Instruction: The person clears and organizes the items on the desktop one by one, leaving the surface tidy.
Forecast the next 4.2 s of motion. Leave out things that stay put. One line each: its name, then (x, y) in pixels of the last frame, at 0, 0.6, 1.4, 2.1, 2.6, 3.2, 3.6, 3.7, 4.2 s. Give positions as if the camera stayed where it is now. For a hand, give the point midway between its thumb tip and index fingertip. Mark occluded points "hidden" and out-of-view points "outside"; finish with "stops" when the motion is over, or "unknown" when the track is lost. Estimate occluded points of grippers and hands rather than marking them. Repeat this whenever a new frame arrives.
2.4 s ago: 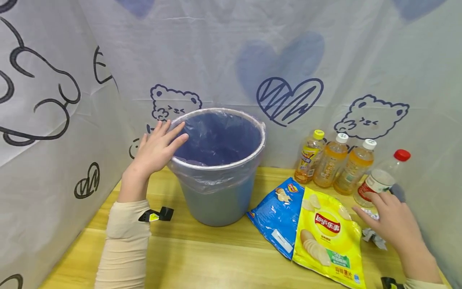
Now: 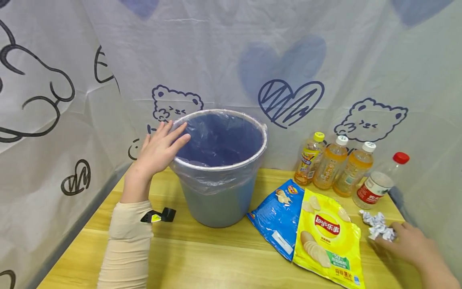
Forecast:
crumpled white paper ball: (382, 233) (376, 224) (356, 211) (341, 198) (330, 190) (312, 180) (302, 174) (300, 173) (291, 159)
right hand: (373, 230) (366, 219) (347, 208) (334, 196) (324, 189) (307, 181) (299, 176) (296, 174) (288, 161)

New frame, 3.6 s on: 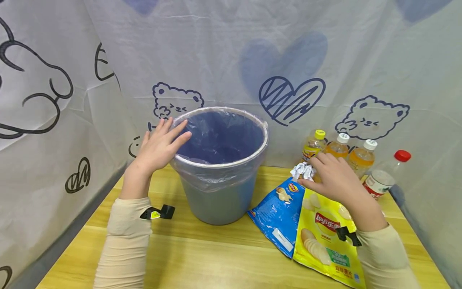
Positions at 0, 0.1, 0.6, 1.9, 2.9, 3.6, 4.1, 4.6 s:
crumpled white paper ball: (302, 172) (301, 170) (292, 157) (252, 131) hidden hidden hidden hidden
right hand: (299, 174) (297, 172) (289, 159) (252, 134) (238, 131) (255, 134) (280, 143) (302, 161)

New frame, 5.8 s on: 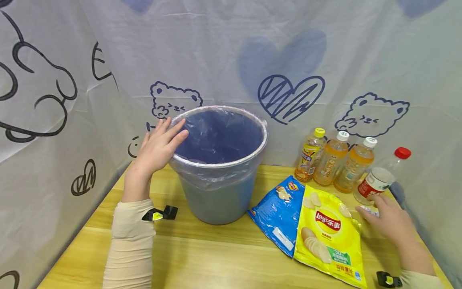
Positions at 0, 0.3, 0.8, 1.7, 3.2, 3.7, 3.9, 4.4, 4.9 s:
crumpled white paper ball: (371, 211) (371, 211) (371, 211) (372, 213) (382, 221) (374, 215) (369, 211) (353, 203) (335, 193)
right hand: (352, 200) (367, 207) (371, 211) (365, 208) (371, 212) (360, 204) (356, 201) (343, 195) (331, 187)

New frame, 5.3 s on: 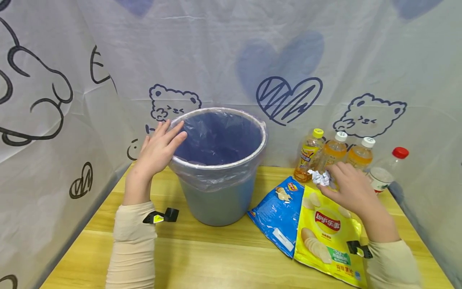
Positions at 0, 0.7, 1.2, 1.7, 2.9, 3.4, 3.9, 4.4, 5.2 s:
crumpled white paper ball: (320, 178) (303, 163) (292, 151) (277, 138) (241, 128) (239, 136) hidden hidden hidden
right hand: (317, 177) (299, 161) (288, 150) (275, 139) (242, 129) (239, 128) (242, 129) (257, 138) (293, 160)

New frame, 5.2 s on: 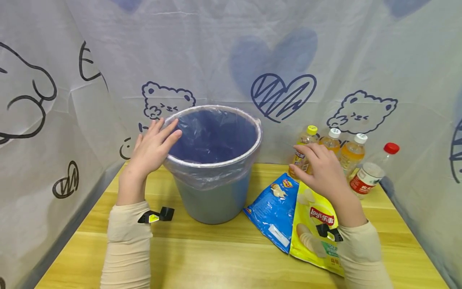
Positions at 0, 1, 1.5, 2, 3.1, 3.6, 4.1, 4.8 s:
yellow Lay's chip bag: (318, 231) (318, 231) (318, 231) (318, 231) (327, 233) (326, 233) (327, 234) (326, 239)
right hand: (287, 157) (332, 186) (338, 201) (339, 216) (335, 221) (334, 221) (334, 217) (334, 222)

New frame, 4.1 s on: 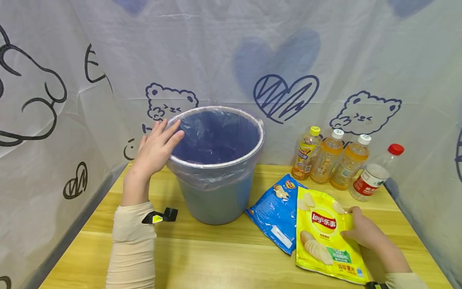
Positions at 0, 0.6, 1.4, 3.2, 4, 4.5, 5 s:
yellow Lay's chip bag: (328, 234) (327, 237) (327, 237) (312, 189) (314, 154) (314, 130) (257, 128)
right hand: (337, 218) (338, 223) (339, 217) (336, 169) (347, 148) (352, 136) (295, 131)

